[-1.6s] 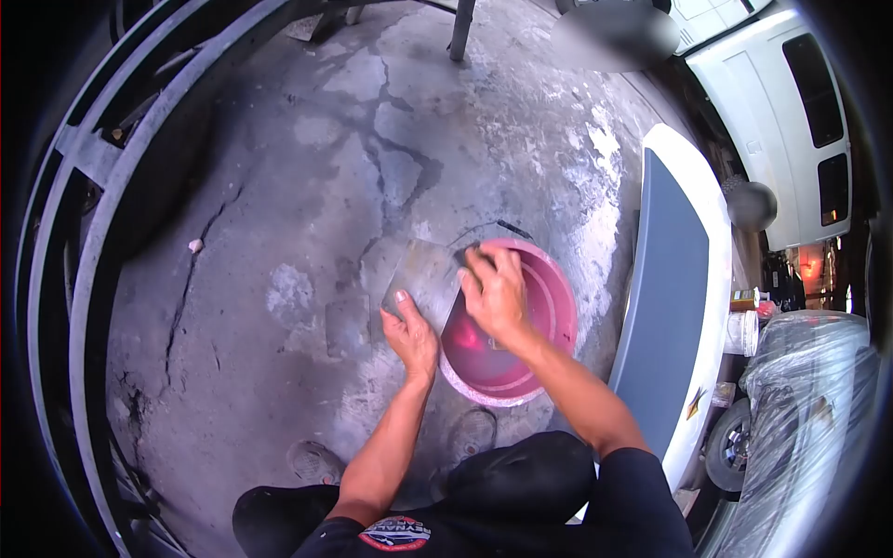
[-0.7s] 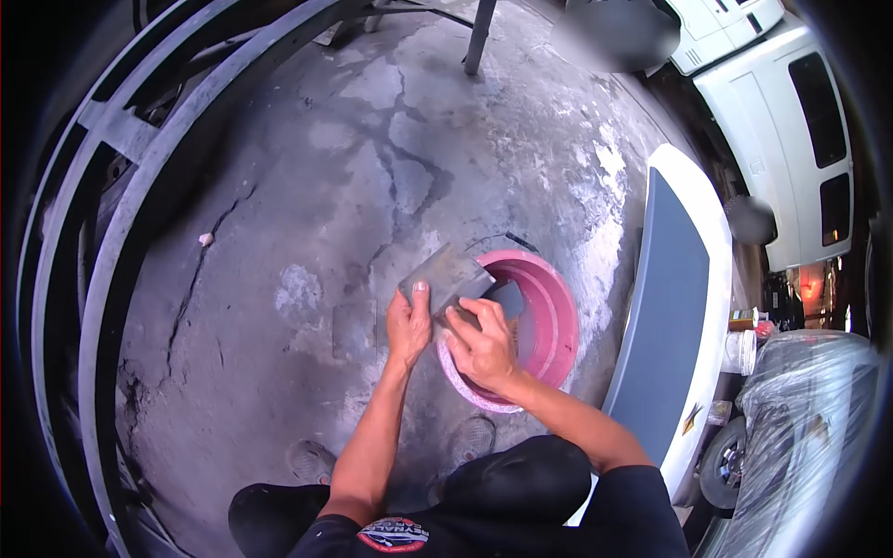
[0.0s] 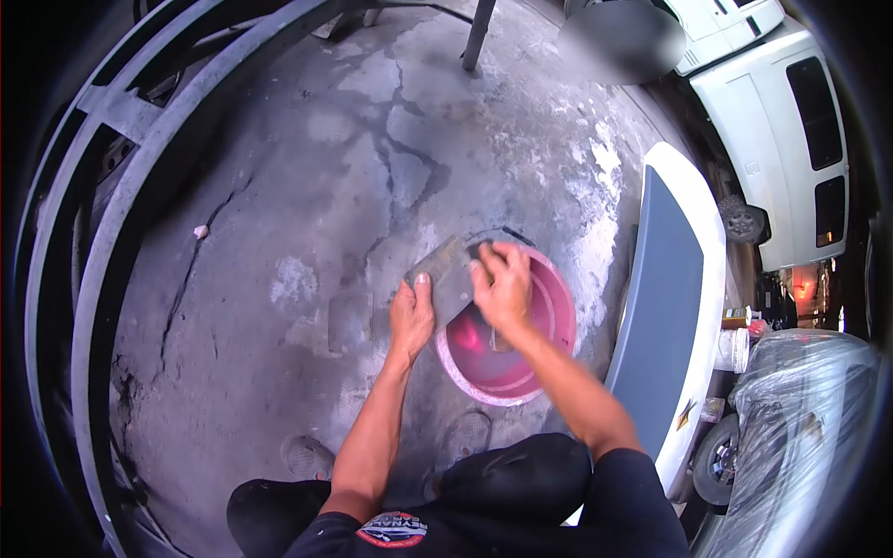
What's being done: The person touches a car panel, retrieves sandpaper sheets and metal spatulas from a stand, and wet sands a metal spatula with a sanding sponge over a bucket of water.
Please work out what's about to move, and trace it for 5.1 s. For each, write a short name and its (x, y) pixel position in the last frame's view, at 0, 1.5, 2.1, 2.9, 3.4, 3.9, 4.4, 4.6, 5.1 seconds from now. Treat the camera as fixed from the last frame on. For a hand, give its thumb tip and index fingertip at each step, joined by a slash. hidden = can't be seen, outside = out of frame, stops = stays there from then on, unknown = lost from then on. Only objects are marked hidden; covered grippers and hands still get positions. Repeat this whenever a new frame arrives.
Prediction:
dark sanding sponge: (480, 252) (456, 270) (479, 268) (493, 266) (492, 265) (493, 258) (481, 258) (456, 290) (454, 299)
left hand: (421, 277)/(429, 273) (425, 284)/(430, 284) (412, 286)/(419, 291) (406, 294)/(415, 301) (406, 293)/(415, 300) (406, 294)/(414, 303) (405, 294)/(412, 304) (405, 293)/(414, 299) (416, 276)/(423, 279)
right hand: (474, 269)/(482, 251) (449, 295)/(449, 271) (474, 288)/(478, 268) (483, 286)/(483, 263) (484, 289)/(481, 267) (486, 271)/(489, 251) (477, 276)/(481, 255) (457, 307)/(459, 286) (448, 323)/(446, 301)

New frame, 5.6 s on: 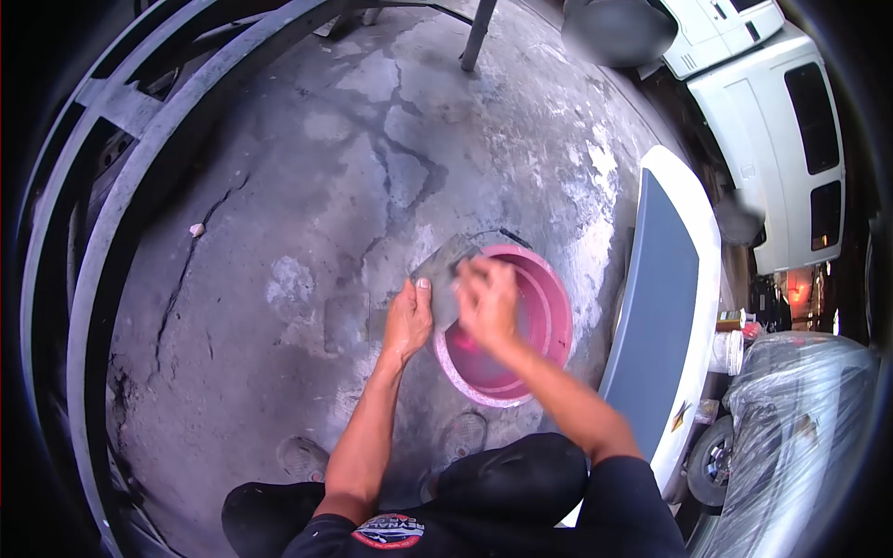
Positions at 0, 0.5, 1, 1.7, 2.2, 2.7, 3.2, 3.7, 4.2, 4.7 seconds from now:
gray metal spatula blade: (444, 278) (445, 282) (445, 286) (443, 288) (436, 288) (454, 277) (482, 323) (497, 311) (479, 267) (446, 272)
dark sanding sponge: (463, 268) (471, 250) (470, 234) (469, 259) (451, 266) (455, 299) (564, 271) (532, 346) (514, 306) (490, 312)
left hand: (423, 279)/(425, 286) (426, 280)/(424, 286) (429, 282)/(427, 290) (424, 283)/(429, 283) (423, 285)/(426, 287) (424, 282)/(427, 286) (453, 304)/(439, 306) (459, 282)/(437, 256) (462, 290)/(463, 290) (426, 279)/(425, 292)
right hand: (460, 291)/(466, 270) (460, 274)/(468, 253) (463, 248)/(468, 231) (466, 276)/(467, 254) (449, 282)/(450, 264) (450, 318)/(452, 296) (577, 254)/(566, 234) (517, 311)/(512, 279) (533, 277)/(511, 267) (482, 328)/(477, 310)

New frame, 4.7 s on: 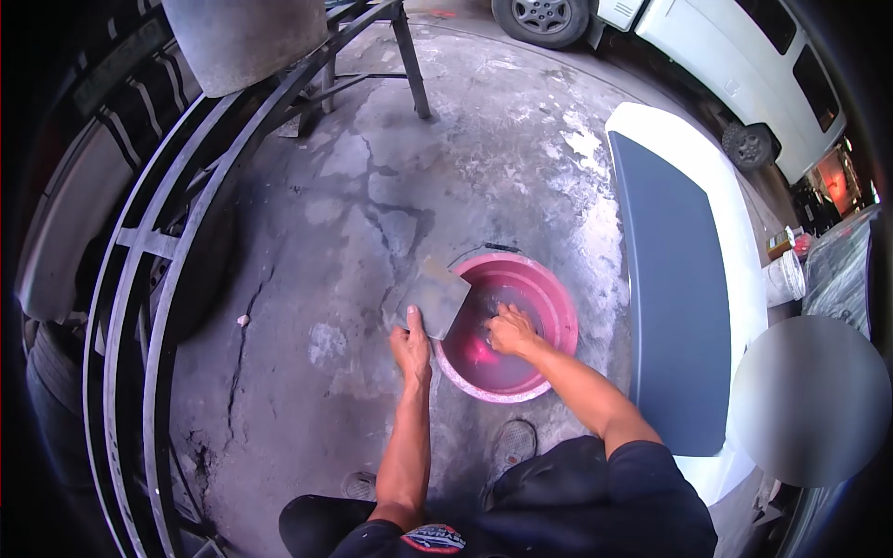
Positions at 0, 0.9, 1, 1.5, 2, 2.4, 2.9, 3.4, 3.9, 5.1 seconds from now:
dark sanding sponge: (498, 321) (452, 284) (443, 319) (447, 293) (456, 279) (442, 317) (437, 320) (447, 300) (455, 298) (438, 304)
left hand: (414, 306)/(424, 318) (405, 310)/(425, 334) (393, 311)/(419, 331) (403, 312)/(422, 338) (406, 314)/(423, 340) (409, 318)/(420, 348) (413, 310)/(422, 339) (411, 311)/(422, 339) (413, 311)/(423, 341) (421, 318)/(427, 328)
right hand: (494, 337)/(487, 323) (453, 299)/(451, 282) (443, 339)/(439, 320) (447, 310)/(446, 292) (457, 296)/(457, 277) (447, 321)/(445, 304) (436, 339)/(432, 323) (447, 316)/(446, 298) (450, 313)/(453, 296) (441, 315)/(440, 296)

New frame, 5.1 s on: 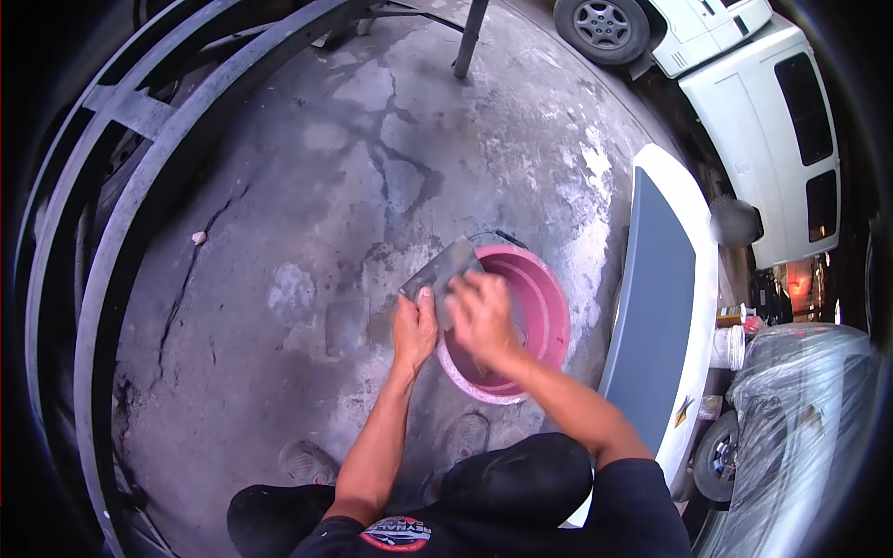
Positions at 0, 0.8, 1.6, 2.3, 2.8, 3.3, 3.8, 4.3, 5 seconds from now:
gray metal spatula blade: (441, 276) (449, 294) stops
dark sanding sponge: (456, 286) (487, 259) (473, 263) (476, 269) (479, 267) (481, 256) (486, 248) (490, 248) (478, 252)
right hand: (456, 300)/(460, 278) (482, 273)/(487, 255) (466, 276)/(471, 256) (463, 286)/(469, 267) (467, 280)/(477, 260) (470, 275)/(481, 258) (473, 267)/(483, 250) (479, 260)/(489, 244) (466, 265)/(473, 247)

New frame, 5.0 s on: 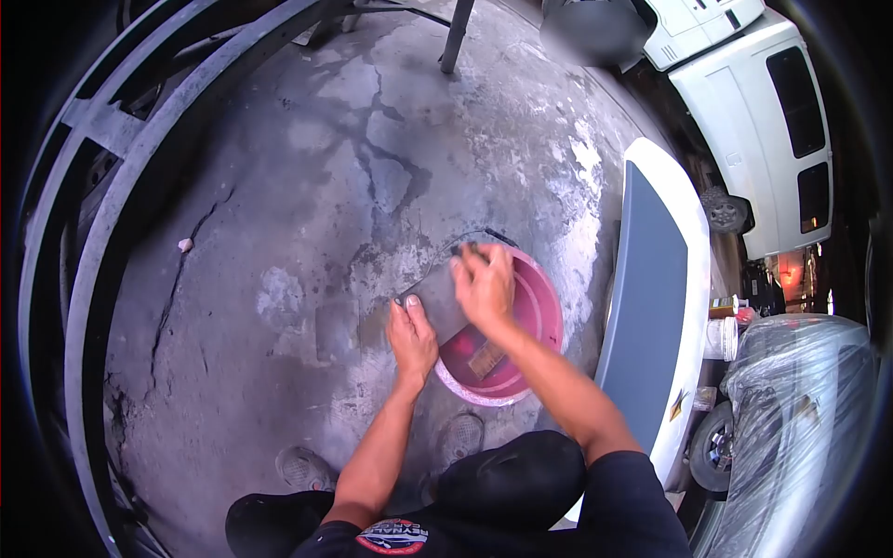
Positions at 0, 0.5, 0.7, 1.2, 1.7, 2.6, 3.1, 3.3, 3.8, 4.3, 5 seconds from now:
dark sanding sponge: (467, 252) (456, 266) (445, 284) (446, 282) (452, 277) (473, 253) (442, 283) (445, 277) (459, 254) (456, 250) (450, 291)
left hand: (412, 298)/(415, 305) (413, 299)/(414, 303) (409, 301)/(412, 305) (407, 298)/(411, 300) (406, 296)/(410, 300) (410, 299)/(413, 305) (410, 304)/(414, 310) (406, 297)/(411, 303) (404, 298)/(411, 303) (403, 301)/(409, 307) (397, 309)/(405, 315)
right hand: (455, 267)/(462, 248) (449, 286)/(449, 266) (442, 304)/(442, 283) (439, 304)/(441, 282) (442, 295)/(448, 273) (460, 263)/(466, 245) (435, 307)/(436, 288) (437, 295)/(440, 275) (449, 273)/(454, 254) (451, 266)/(456, 246) (445, 310)/(446, 286)

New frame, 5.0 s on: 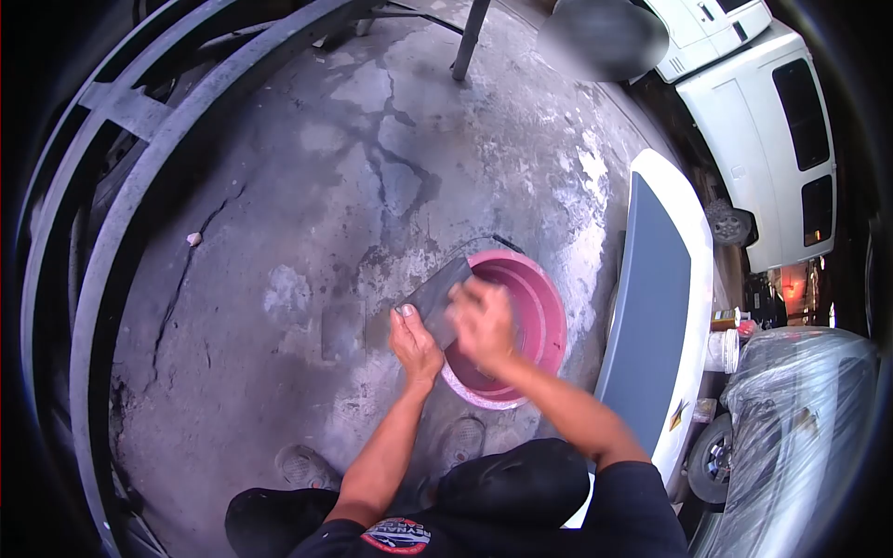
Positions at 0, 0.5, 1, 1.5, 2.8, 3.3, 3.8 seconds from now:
gray metal spatula blade: (437, 301) (437, 297) (515, 341) hidden hidden hidden hidden
dark sanding sponge: (458, 294) (520, 303) (570, 307) (567, 307) (504, 322) (485, 323) (485, 263)
stained metal spatula blade: hidden hidden hidden hidden (452, 286) (440, 269) (443, 273)
left hand: (405, 310)/(412, 317) (401, 308)/(407, 313) (530, 314)/(516, 306) (476, 319)/(462, 303) (434, 287)/(432, 278) (419, 282)/(420, 277) (426, 284)/(432, 278)
right hand: (453, 313)/(455, 290) (520, 300)/(521, 291) (579, 301)/(569, 297) (575, 305)/(566, 297) (491, 345)/(486, 325) (485, 337)/(486, 318) (481, 281)/(484, 260)

